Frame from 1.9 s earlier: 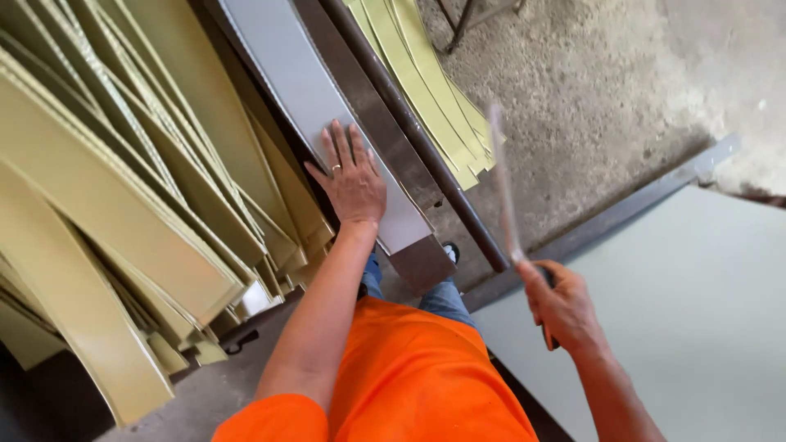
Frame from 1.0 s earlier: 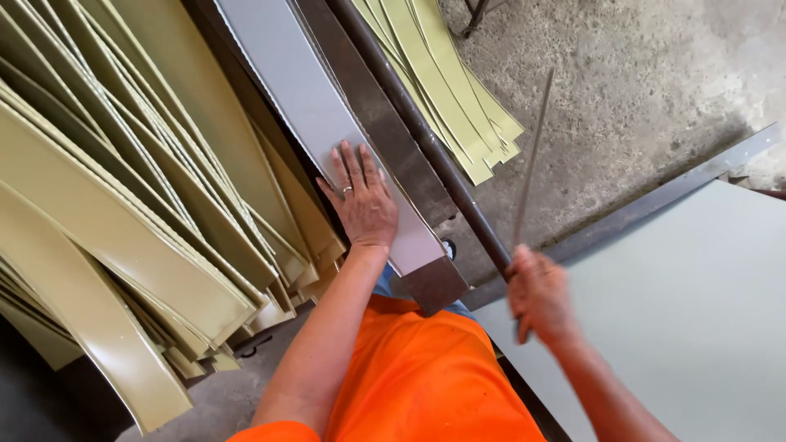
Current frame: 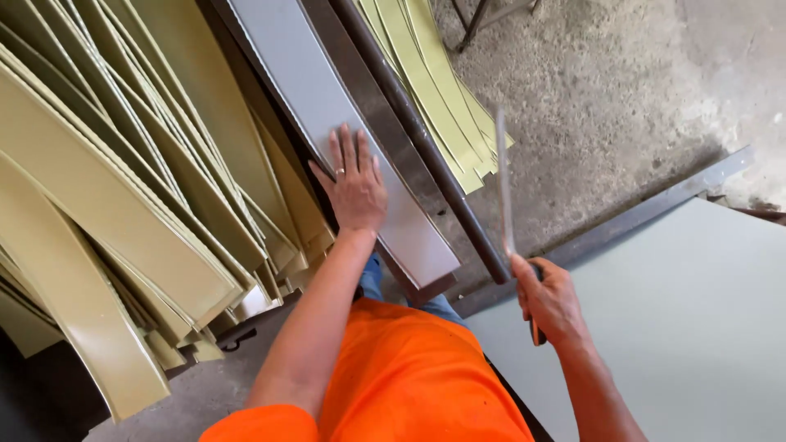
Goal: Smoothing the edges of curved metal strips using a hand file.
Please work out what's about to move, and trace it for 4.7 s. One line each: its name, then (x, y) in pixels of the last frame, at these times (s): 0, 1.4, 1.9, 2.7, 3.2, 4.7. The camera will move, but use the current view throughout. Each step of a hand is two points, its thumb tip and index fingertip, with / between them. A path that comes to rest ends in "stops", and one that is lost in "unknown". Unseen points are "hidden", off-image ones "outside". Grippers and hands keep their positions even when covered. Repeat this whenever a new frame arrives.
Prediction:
curved gray metal strip: (313, 98) (325, 116) (361, 159) (364, 169) (356, 178) (383, 216)
flat metal hand file with dark handle: (507, 227) (442, 183) (524, 242) (487, 248) (462, 279) (550, 254)
left hand: (375, 161)/(359, 132) (385, 182)/(370, 154) (390, 173)/(379, 138) (385, 180)/(375, 146) stops
right hand: (518, 257)/(518, 280) (432, 232)/(462, 234) (520, 295)/(532, 301) (494, 301)/(496, 316) (485, 294)/(484, 313) (548, 307)/(545, 323)

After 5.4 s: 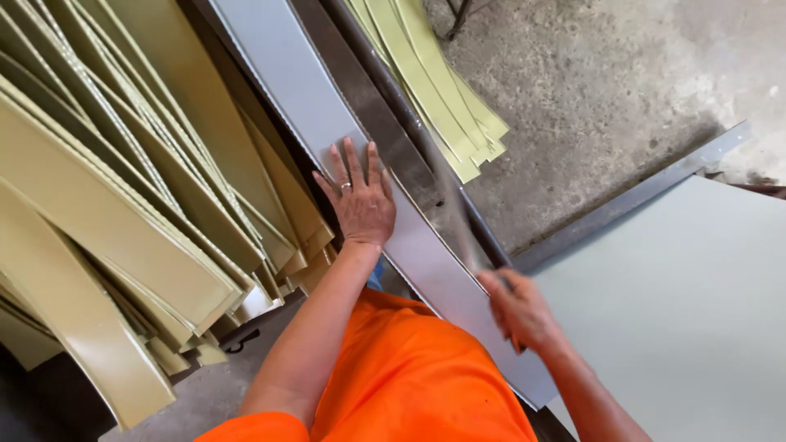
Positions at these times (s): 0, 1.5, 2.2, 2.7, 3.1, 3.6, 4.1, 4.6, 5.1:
curved gray metal strip: (383, 215) (392, 213) (402, 230) (451, 281) (447, 277) (439, 271) stops
flat metal hand file with dark handle: (464, 239) (466, 169) (469, 199) (531, 268) (535, 215) (479, 230) (462, 229) (459, 204) (430, 207)
left hand: (384, 174)/(370, 144) (351, 130)/(333, 96) (352, 133)/(334, 105) (365, 140)/(348, 109) (363, 142)/(347, 109) (363, 140)/(347, 107) (363, 143)/(346, 110) (362, 145)/(345, 114) (355, 144)/(335, 113)
right hand: (481, 275)/(486, 297) (469, 207)/(471, 235) (455, 253)/(490, 257) (520, 314)/(542, 327) (539, 266)/(534, 283) (479, 256)/(488, 285) (486, 260)/(494, 286) (473, 236)/(479, 263) (447, 231)/(458, 253)

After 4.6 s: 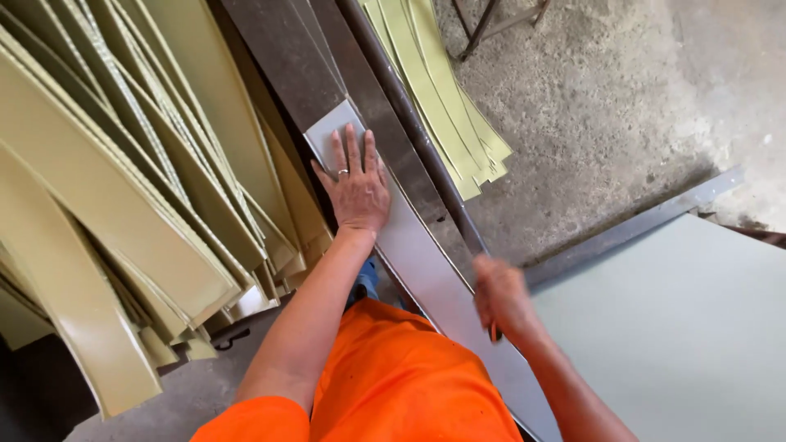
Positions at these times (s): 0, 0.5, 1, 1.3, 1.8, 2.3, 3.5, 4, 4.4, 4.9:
curved gray metal strip: (448, 301) (447, 296) (444, 287) (442, 281) (438, 281) (440, 281) (382, 176) (298, 121) (243, 79) (273, 130)
flat metal hand file with dark handle: (469, 233) (441, 235) (511, 158) (439, 203) (443, 173) (435, 176) (451, 147) (427, 265) (407, 272) (410, 268)
left hand: (378, 167)/(365, 136) (371, 165)/(355, 135) (366, 144)/(356, 115) (362, 141)/(352, 111) (366, 141)/(355, 113) (366, 143)/(359, 113) (453, 317)/(447, 291) (336, 185)/(334, 186) (345, 232)/(354, 235) (347, 220)/(346, 224)
right hand: (480, 266)/(484, 293) (456, 259)/(465, 282) (513, 192)/(501, 215) (459, 226)/(469, 239) (452, 197)/(457, 221) (448, 195)/(456, 219) (433, 193)/(455, 205) (449, 314)/(469, 312) (426, 323)/(439, 307) (435, 317)/(442, 308)

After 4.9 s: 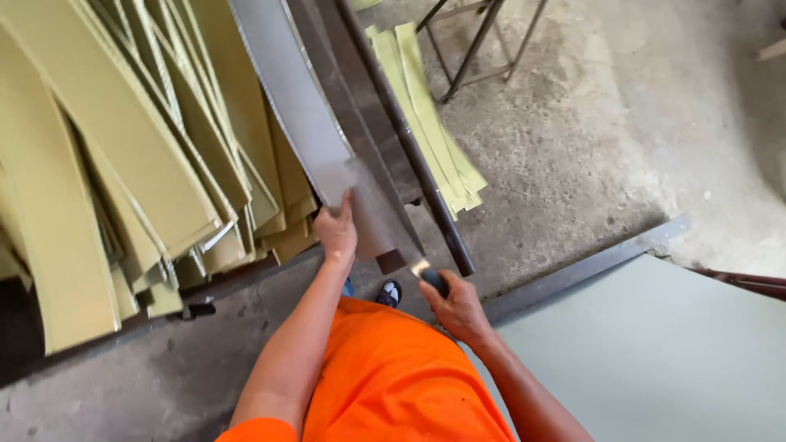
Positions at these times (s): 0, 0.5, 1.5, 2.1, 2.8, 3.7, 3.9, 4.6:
curved gray metal strip: (295, 98) (311, 94) (312, 89) (319, 94) (318, 84) (310, 82) (311, 83) (324, 89)
flat metal hand file with dark handle: (403, 239) (425, 197) (440, 171) (458, 200) (439, 197) (413, 158) (403, 139) (406, 168)
left hand: (348, 191)/(343, 203) (355, 172)/(343, 188) (354, 162)/(343, 183) (355, 161)/(341, 178) (356, 162)/(344, 184) (358, 171)/(352, 191) (359, 174)/(353, 194) (359, 152)/(320, 91)
right hand: (423, 286)/(429, 282) (445, 259)/(453, 270) (448, 244)/(461, 259) (471, 269)/(478, 286) (455, 262)/(471, 276) (419, 222)/(434, 226) (418, 208)/(434, 220) (417, 214)/(433, 221)

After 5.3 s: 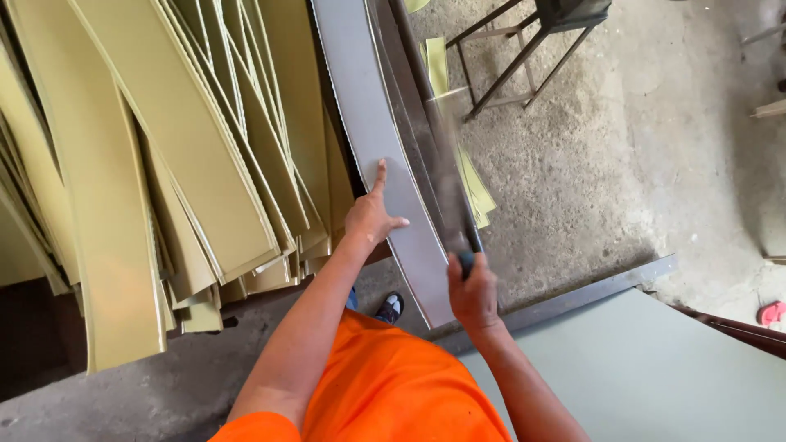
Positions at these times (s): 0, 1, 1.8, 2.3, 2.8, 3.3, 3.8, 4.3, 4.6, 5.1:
curved gray metal strip: (381, 153) (384, 201) (393, 197) (394, 200) (392, 190) (390, 174) (393, 173) (413, 234) (425, 286) (434, 272)
flat metal hand file with dark handle: (451, 196) (434, 286) (454, 168) (458, 170) (443, 151) (433, 102) (438, 100) (482, 256) (497, 320) (534, 139)
left hand: (405, 229)/(376, 161) (385, 229)/(373, 149) (402, 229)/(379, 132) (406, 230)/(380, 133) (381, 168)/(356, 73) (383, 161)/(354, 67) (385, 159)/(353, 65) (407, 214)/(377, 125) (390, 195)/(370, 101) (394, 195)/(362, 99)
right hand: (450, 257)/(464, 264) (448, 337)/(462, 343) (453, 242)/(467, 258) (445, 238)/(454, 251) (449, 215)/(455, 233) (436, 160)/(447, 179) (434, 174)/(447, 187) (472, 301)/(494, 315) (486, 367)/(505, 385) (489, 237)/(495, 244)

